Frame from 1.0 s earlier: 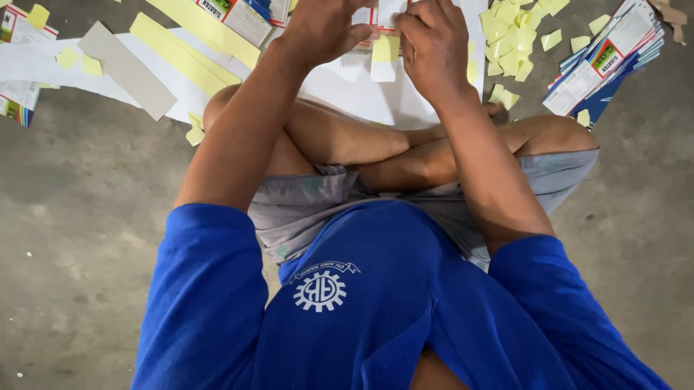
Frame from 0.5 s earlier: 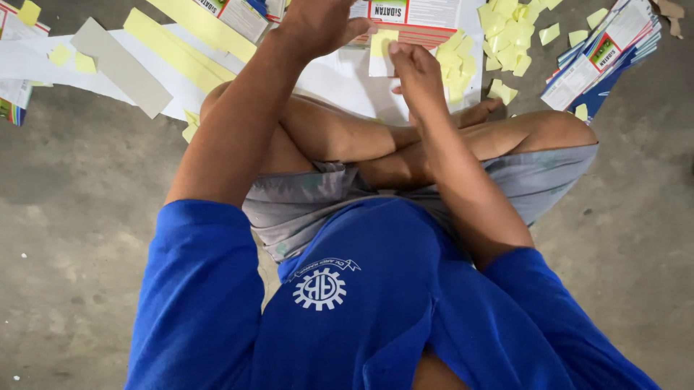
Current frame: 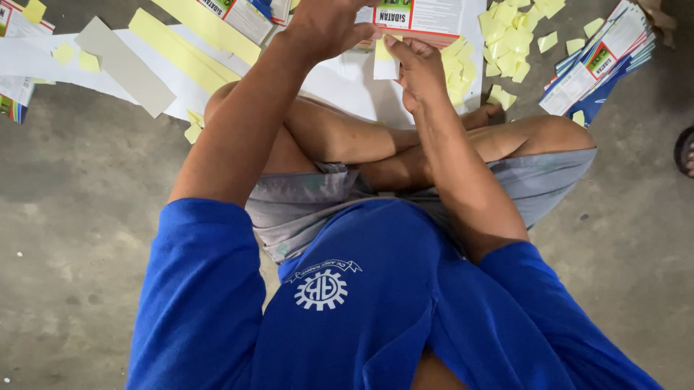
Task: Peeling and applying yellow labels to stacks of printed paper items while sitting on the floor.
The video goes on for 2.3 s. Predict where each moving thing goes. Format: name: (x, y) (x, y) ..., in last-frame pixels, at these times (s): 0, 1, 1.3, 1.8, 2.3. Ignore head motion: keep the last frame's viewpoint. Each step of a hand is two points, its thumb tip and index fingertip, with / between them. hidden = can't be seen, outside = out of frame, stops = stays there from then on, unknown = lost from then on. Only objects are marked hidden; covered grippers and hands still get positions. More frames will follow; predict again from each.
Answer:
yellow and white label strip: (386, 56) (384, 56) (384, 56) (385, 56) (387, 42)
right hand: (391, 39)/(391, 42) outside (403, 9)/(401, 3) (411, 22)/(403, 23) (400, 50)/(395, 15)

